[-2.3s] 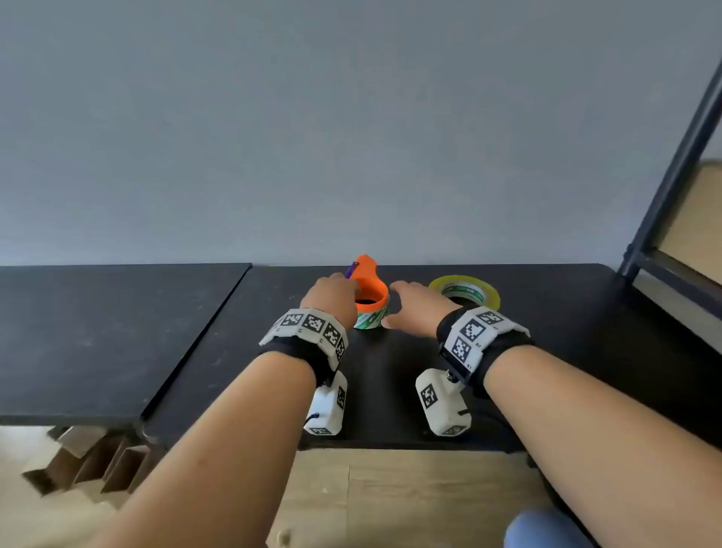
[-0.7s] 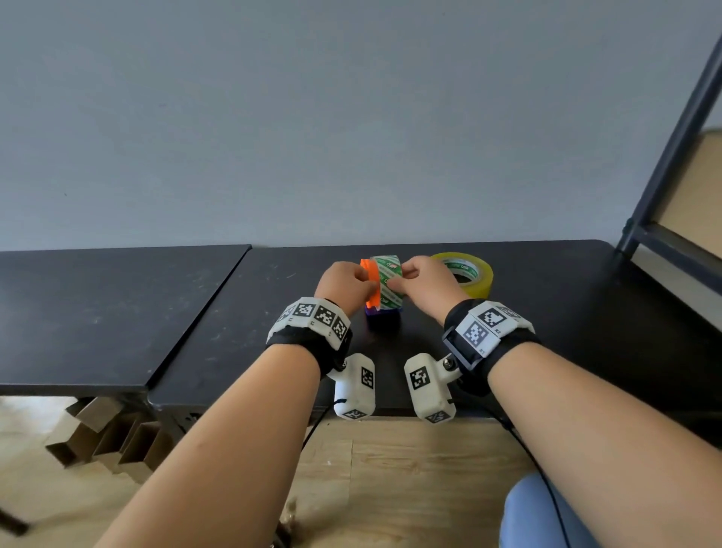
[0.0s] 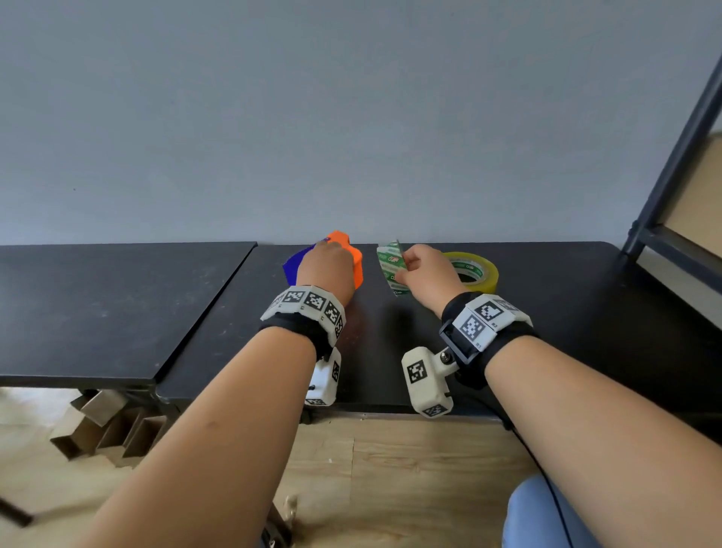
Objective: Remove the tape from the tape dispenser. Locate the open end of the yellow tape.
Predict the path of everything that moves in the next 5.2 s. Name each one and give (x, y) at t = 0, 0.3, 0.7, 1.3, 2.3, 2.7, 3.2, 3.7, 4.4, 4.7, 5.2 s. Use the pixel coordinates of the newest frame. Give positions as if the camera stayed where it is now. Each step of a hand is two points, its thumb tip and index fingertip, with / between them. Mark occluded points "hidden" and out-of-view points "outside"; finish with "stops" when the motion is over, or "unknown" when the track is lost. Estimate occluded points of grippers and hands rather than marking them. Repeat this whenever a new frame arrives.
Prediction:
orange and blue tape dispenser: (342, 256) (337, 264) (325, 274) stops
green and white tape roll: (393, 268) (389, 271) (428, 253) (534, 294) (555, 299) stops
yellow tape roll: (469, 273) (469, 273) (469, 273) (469, 273) (467, 275) (453, 270) (442, 241) (434, 225) stops
left hand: (342, 265)/(343, 257) (346, 287)/(349, 278) (389, 265)/(395, 255) (460, 291)/(463, 283) (407, 284)/(416, 280) (426, 278)/(425, 291) (427, 233)/(433, 242) (428, 227)/(427, 225) (422, 226)/(422, 225) (431, 242)/(426, 221) (428, 230)/(423, 224)
right hand: (397, 273)/(401, 259) (399, 283)/(394, 268) (442, 265)/(432, 249) (549, 303)/(540, 292) (455, 290)/(452, 283) (452, 279)/(449, 281) (441, 237)/(437, 240) (435, 226)/(432, 236) (434, 230)/(425, 226) (438, 226)/(429, 226) (435, 235)/(420, 222)

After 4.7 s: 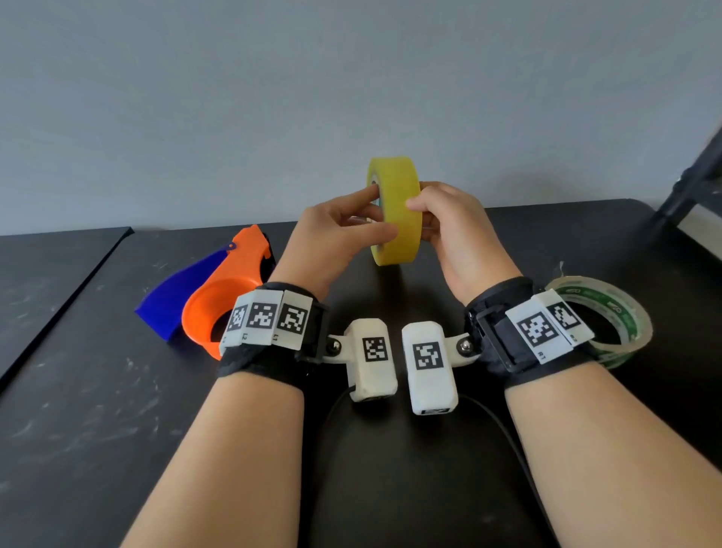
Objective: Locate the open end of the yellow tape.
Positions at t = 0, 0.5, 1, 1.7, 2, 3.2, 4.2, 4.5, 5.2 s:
yellow tape roll: (395, 211) (391, 211) (396, 216) (372, 225) (376, 228) (383, 236) (382, 234) (377, 237) (392, 233)
left hand: (394, 229)/(385, 189) (387, 208)/(380, 193) (387, 221)/(381, 182) (369, 198)/(357, 177) (388, 227)/(371, 171) (391, 222)/(364, 173) (388, 221)/(361, 173) (384, 210)/(353, 172) (387, 224)/(365, 174)
right hand: (404, 202)/(389, 200) (400, 219)/(374, 195) (394, 203)/(382, 188) (393, 223)/(368, 196) (400, 210)/(378, 200) (399, 214)/(398, 225) (396, 215)/(377, 217) (397, 221)/(376, 222) (402, 220)/(392, 224)

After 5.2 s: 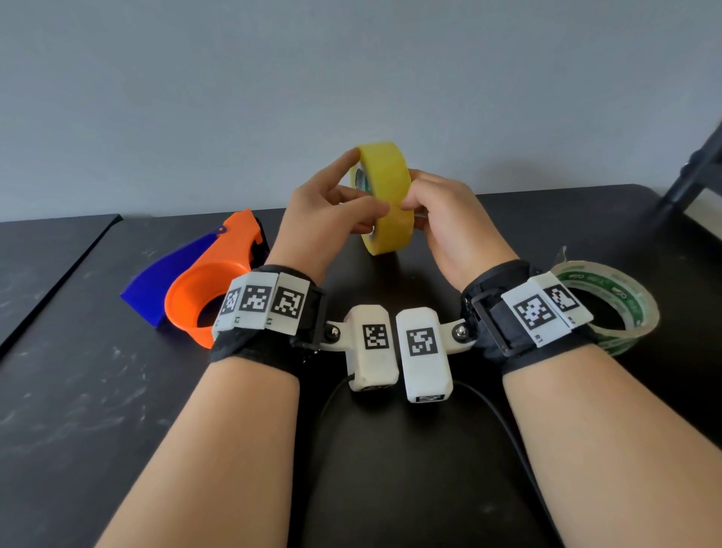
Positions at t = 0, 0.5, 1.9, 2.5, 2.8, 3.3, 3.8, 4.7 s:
left hand: (383, 207)/(360, 155) (385, 201)/(358, 155) (375, 180)/(350, 170) (381, 179)/(355, 169) (372, 177)/(350, 170) (354, 159)/(350, 150) (365, 171)/(368, 167) (376, 181)/(383, 183)
right hand: (398, 203)/(389, 208) (407, 227)/(377, 180) (401, 206)/(408, 219) (395, 203)/(391, 212) (396, 212)/(396, 217) (393, 191)/(378, 190) (384, 189)/(371, 183) (388, 183)/(375, 172)

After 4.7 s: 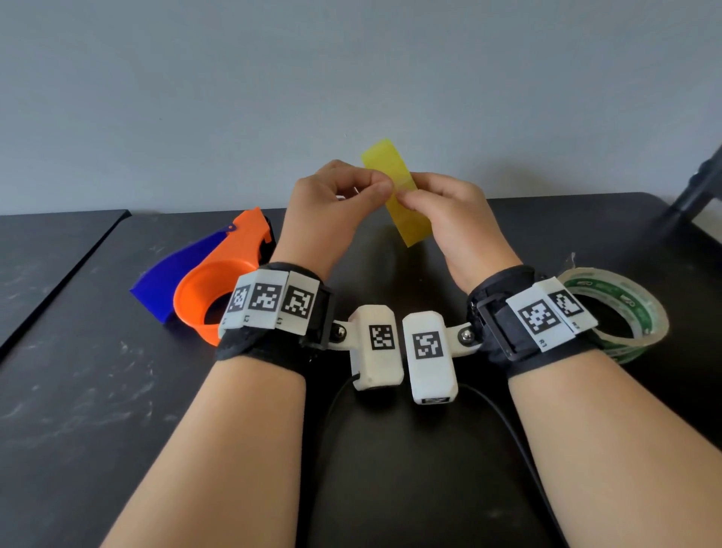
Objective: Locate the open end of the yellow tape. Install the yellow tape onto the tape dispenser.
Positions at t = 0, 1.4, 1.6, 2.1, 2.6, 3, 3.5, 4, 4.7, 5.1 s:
orange and blue tape dispenser: (209, 276) (209, 276) (209, 276) (201, 291) (176, 334) (241, 430) hidden hidden hidden hidden
yellow tape roll: (397, 193) (353, 257) (325, 271) (326, 286) (364, 274) (406, 265) (424, 251) (341, 246) (301, 274) (322, 274)
left hand: (387, 182)/(394, 185) (317, 213)/(297, 163) (260, 216)/(255, 189) (245, 309)/(229, 293) (222, 272)/(237, 264) (266, 260)/(268, 249) (267, 341)/(273, 340) (208, 255)/(247, 273) (246, 240)/(236, 314) (271, 245)/(264, 307)
right hand: (398, 185)/(385, 174) (382, 231)/(398, 175) (353, 230)/(384, 185) (347, 246)/(379, 215) (391, 233)/(413, 212) (455, 223)/(461, 247) (493, 211)/(477, 233) (405, 211)/(405, 252) (355, 230)/(357, 269) (381, 229)/(381, 266)

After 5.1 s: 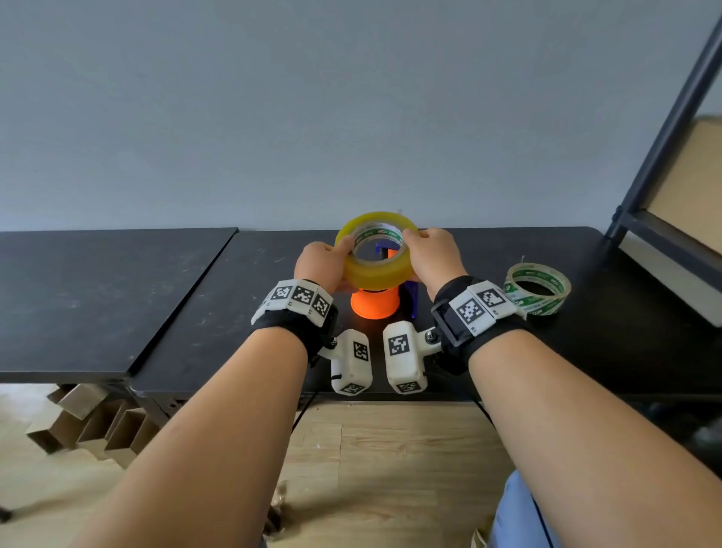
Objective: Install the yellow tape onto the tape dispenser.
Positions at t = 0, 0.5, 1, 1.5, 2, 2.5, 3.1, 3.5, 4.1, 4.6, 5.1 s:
orange and blue tape dispenser: (381, 297) (381, 297) (381, 297) (381, 297) (390, 278) (405, 252) (424, 245) (417, 253) (421, 251) (423, 257) (421, 248)
yellow tape roll: (377, 250) (372, 251) (375, 279) (379, 294) (380, 295) (384, 269) (387, 261) (390, 256) (397, 252) (396, 254) (397, 258)
left hand: (354, 233)/(349, 262) (344, 232)/(340, 269) (353, 261)/(342, 283) (356, 272)/(335, 295) (358, 279)/(345, 296) (378, 254)/(346, 242) (403, 250)/(375, 244) (403, 253)/(378, 235) (414, 256)/(390, 247) (409, 254)/(390, 255) (407, 259)/(390, 260)
right hand: (407, 230)/(406, 248) (391, 235)/(400, 252) (397, 257)/(405, 266) (412, 256)/(420, 246) (395, 277)/(409, 280) (401, 265)/(421, 257) (436, 245)/(439, 234) (420, 215)/(411, 226) (433, 219)/(431, 221) (416, 216)/(411, 226) (436, 207)/(430, 219)

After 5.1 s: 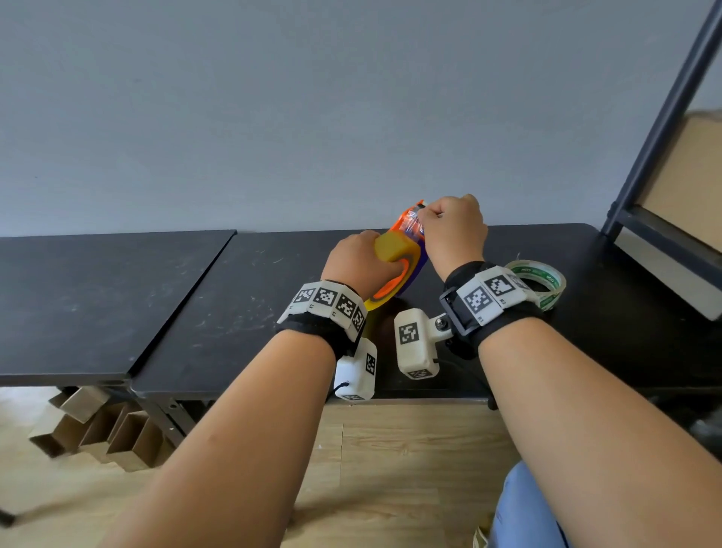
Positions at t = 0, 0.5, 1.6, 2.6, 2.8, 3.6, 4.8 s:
yellow tape roll: (393, 258) (394, 257) (401, 255) (397, 263) (396, 263) (381, 269) (381, 271)
left hand: (403, 258)/(386, 259) (403, 257)/(382, 243) (405, 259)/(383, 247) (392, 260)/(380, 236) (399, 263)/(382, 235) (394, 269)/(381, 242) (391, 273)/(392, 233)
right hand: (430, 206)/(425, 218) (413, 202)/(414, 229) (429, 213)/(436, 222) (450, 192)/(452, 204) (451, 193)/(450, 207) (434, 219)/(425, 223) (419, 258)/(405, 265)

